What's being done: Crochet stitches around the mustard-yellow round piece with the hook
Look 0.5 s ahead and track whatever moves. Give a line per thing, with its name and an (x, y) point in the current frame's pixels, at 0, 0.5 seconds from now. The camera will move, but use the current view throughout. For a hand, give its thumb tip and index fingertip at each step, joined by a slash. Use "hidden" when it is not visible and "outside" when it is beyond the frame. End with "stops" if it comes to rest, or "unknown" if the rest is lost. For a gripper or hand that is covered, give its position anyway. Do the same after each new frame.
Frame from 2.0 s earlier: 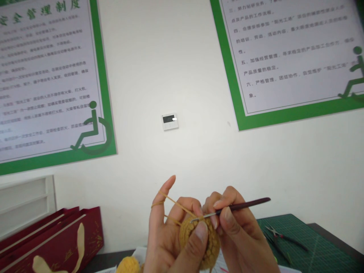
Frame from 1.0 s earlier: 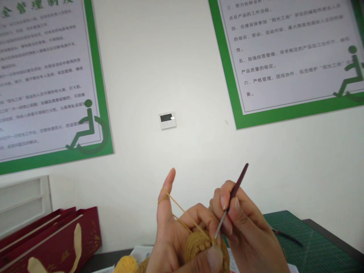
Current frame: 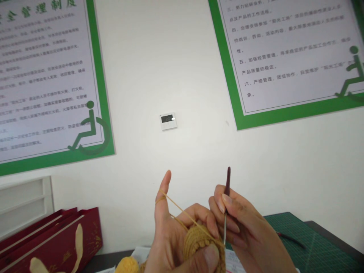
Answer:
crochet hook with dark red handle: (227, 206) (233, 210)
left hand: (217, 238)/(166, 175) (211, 229)/(158, 174)
right hand: (220, 193)/(226, 218) (216, 215)/(213, 217)

